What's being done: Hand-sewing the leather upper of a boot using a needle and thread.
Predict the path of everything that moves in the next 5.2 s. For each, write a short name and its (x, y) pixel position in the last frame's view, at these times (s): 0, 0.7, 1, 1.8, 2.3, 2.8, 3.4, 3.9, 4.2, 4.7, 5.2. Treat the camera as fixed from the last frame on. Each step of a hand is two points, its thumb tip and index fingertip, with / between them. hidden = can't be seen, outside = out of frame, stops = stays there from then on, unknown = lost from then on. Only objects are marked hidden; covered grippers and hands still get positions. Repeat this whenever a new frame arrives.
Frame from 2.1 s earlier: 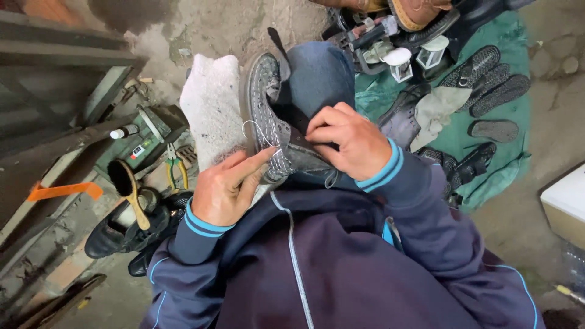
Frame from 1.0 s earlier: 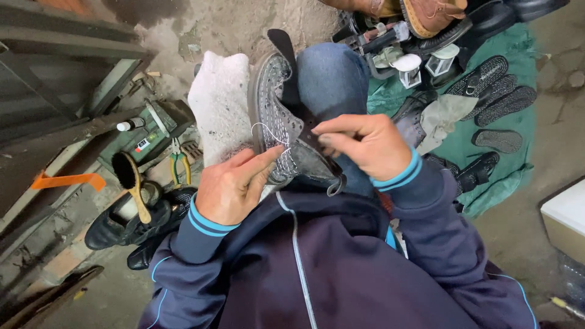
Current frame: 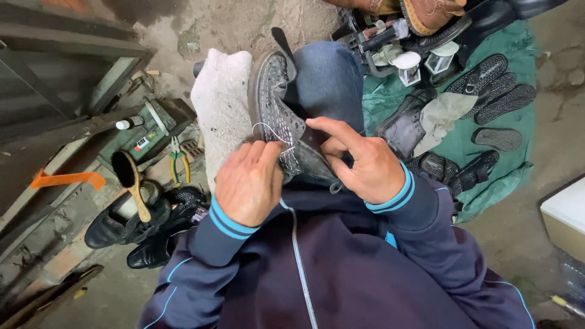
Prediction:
sewing awl needle: (285, 152) (243, 177) (244, 173) (300, 199) (282, 161) (171, 215) (269, 171) (297, 186) (308, 187) (276, 157) (289, 168)
white thread: (272, 133) (324, 136) (343, 128) (272, 149) (272, 139) (247, 167) (344, 137) (348, 133) (360, 132) (279, 156) (279, 156)
left hand: (276, 160)/(281, 151) (259, 180)/(231, 192) (257, 170)/(252, 178) (297, 176)/(288, 196) (273, 140)/(272, 128) (197, 202)/(204, 203) (275, 157)/(273, 141) (292, 161)/(297, 152) (301, 163)/(308, 158) (271, 167)/(275, 148) (273, 187)/(284, 170)
right hand: (335, 156)/(311, 122) (344, 122)/(344, 123) (377, 122)/(373, 111) (305, 135)/(314, 145) (317, 132)/(310, 136) (324, 134)/(308, 118) (374, 115)/(380, 135) (417, 84)/(402, 105) (414, 88)/(404, 107) (328, 167)/(332, 140) (323, 153)/(313, 140)

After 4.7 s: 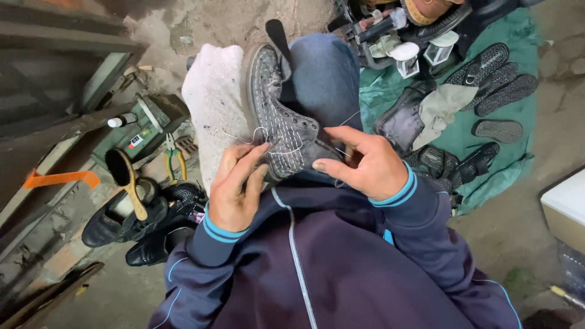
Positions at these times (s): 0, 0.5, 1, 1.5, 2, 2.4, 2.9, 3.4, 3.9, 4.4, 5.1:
dark gray leather boot: (285, 123) (283, 126) (287, 129) (282, 130) (275, 132) (272, 131) (262, 140) (266, 137) (271, 134) (268, 136) (265, 136)
sewing awl needle: (267, 154) (281, 165) (278, 163) (274, 167) (274, 164) (270, 163) (256, 157) (260, 156) (265, 155) (248, 162) (241, 166)
white thread: (279, 149) (279, 149) (279, 149) (279, 149) (279, 149) (279, 149) (333, 142) (298, 151) (243, 137) (241, 141) (237, 153)
left hand: (262, 165)/(266, 145) (264, 185)/(275, 167) (262, 185)/(275, 166) (256, 193)/(274, 168) (268, 192)/(283, 159) (270, 182)/(282, 156) (237, 179)/(260, 158) (242, 174)/(264, 155) (247, 170)/(268, 154) (239, 175)/(247, 161) (259, 165)/(225, 181)
right hand: (322, 163)/(326, 135) (316, 148)/(306, 135) (312, 152)/(303, 140) (306, 156)/(300, 145) (299, 157)/(287, 144) (297, 157)/(286, 144) (374, 98)/(380, 95) (303, 146)/(297, 147) (307, 140)/(293, 130) (299, 148)/(286, 129) (291, 143)/(272, 143)

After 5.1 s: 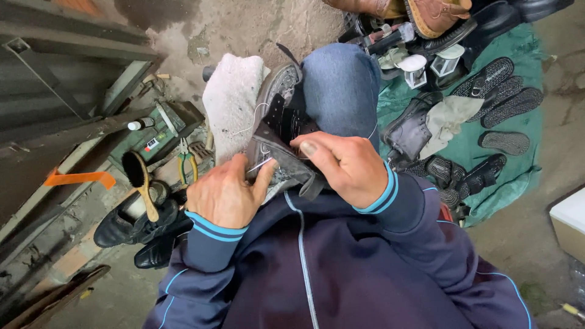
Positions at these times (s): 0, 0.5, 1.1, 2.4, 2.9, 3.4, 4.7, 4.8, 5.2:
dark gray leather boot: (283, 137) (283, 131) (288, 136) (288, 131) (293, 131) (295, 130) (290, 132) (291, 131) (295, 129)
sewing awl needle: (259, 165) (261, 167) (231, 183) (240, 182) (272, 165) (262, 178) (282, 176) (286, 176) (295, 181)
white thread: (263, 146) (264, 139) (343, 143) (263, 148) (276, 144) (285, 146) (334, 138) (339, 139) (340, 140)
left hand: (275, 165)/(243, 179) (261, 177)/(246, 192) (239, 182)/(235, 175) (269, 167)/(261, 171) (255, 160)/(268, 158) (276, 166)/(281, 165) (281, 165)/(288, 153) (280, 164)/(288, 152) (283, 167)/(294, 156)
right hand: (309, 142)/(290, 143) (291, 145)/(299, 155) (377, 132)/(372, 135) (306, 133)/(312, 149) (320, 144)/(340, 169) (324, 143)/(342, 170) (352, 132)/(349, 138) (360, 128)/(356, 139) (387, 97)/(384, 120)

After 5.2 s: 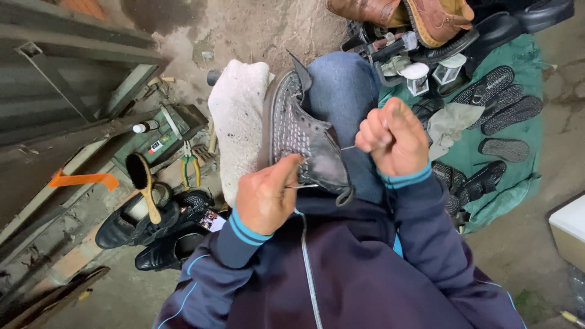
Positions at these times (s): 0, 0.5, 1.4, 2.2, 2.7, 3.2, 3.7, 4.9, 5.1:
dark gray leather boot: (302, 135) (300, 139) (310, 148) (299, 136) (298, 136) (298, 136) (294, 135) (299, 138) (299, 138)
sewing awl needle: (302, 186) (279, 173) (316, 122) (284, 163) (283, 170) (283, 171) (287, 169) (295, 161) (293, 162)
white thread: (348, 148) (295, 166) (295, 166) (295, 166) (295, 166) (295, 166) (295, 166) (334, 139) (354, 131)
left hand: (290, 173)/(300, 162) (272, 177)/(280, 163) (318, 136)/(316, 136) (273, 189)/(281, 159) (275, 191)/(290, 176) (276, 190)/(291, 174) (283, 189)/(301, 166) (282, 181)/(300, 158) (278, 180)/(297, 160)
right hand: (393, 106)/(390, 128) (322, 189)/(321, 158) (323, 184)/(322, 170) (314, 161)/(312, 146) (316, 159)/(312, 146) (317, 158)/(315, 148) (320, 158)/(316, 153) (374, 142)/(347, 124) (383, 103)/(383, 95)

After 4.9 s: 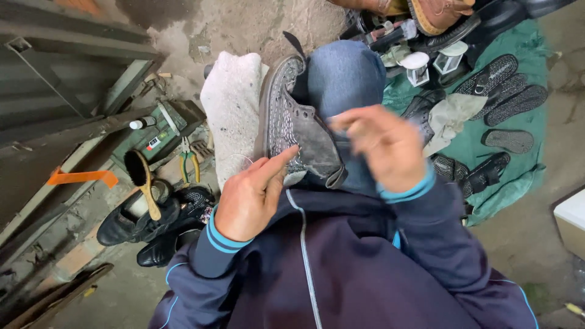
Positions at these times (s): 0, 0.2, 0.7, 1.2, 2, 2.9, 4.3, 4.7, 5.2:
sewing awl needle: (291, 154) (288, 155) (281, 158) (280, 160) (282, 159) (272, 165) (274, 172) (274, 182) (272, 183)
white thread: (327, 128) (348, 120) (329, 139) (264, 146) (267, 146) (265, 141) (272, 146) stops
left hand: (277, 174)/(295, 150) (274, 173)/(292, 153) (274, 169)/(284, 155) (271, 171)/(279, 159) (270, 169)/(279, 158) (281, 166)/(264, 179) (291, 170)/(284, 163) (289, 178)/(296, 174) (292, 179)/(298, 173)
right hand: (369, 131)/(342, 114) (379, 92)/(378, 83) (340, 138)/(329, 136) (342, 141)/(337, 149) (303, 157)/(300, 143) (324, 152)/(312, 158) (303, 150)/(304, 132) (301, 141)/(313, 150) (294, 143)/(311, 154)

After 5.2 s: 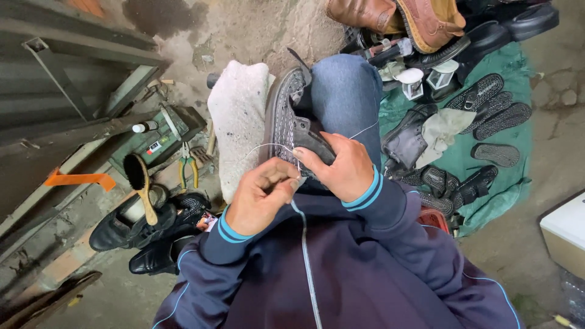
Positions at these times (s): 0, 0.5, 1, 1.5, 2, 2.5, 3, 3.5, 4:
sewing awl needle: (278, 185) (277, 181) (285, 175) (295, 176) (275, 169) (267, 190) (209, 190) (293, 181) (301, 191)
white thread: (282, 148) (283, 148) (283, 148) (295, 146) (294, 153) (296, 162) (272, 162) (362, 146) (362, 142)
left hand: (297, 182)/(303, 176) (293, 176)/(290, 184) (279, 170)/(288, 168) (288, 154)/(294, 143) (288, 161)/(288, 158) (286, 191)/(288, 194) (190, 185)/(193, 206) (298, 166)/(296, 154) (300, 173)/(308, 162)
right hand: (299, 147)/(315, 158) (300, 139)/(306, 150) (308, 142)/(309, 147) (309, 145)/(309, 145) (309, 141)/(310, 146) (308, 139)/(310, 149) (351, 147)/(354, 153) (397, 124)/(393, 150) (389, 103)/(389, 121)

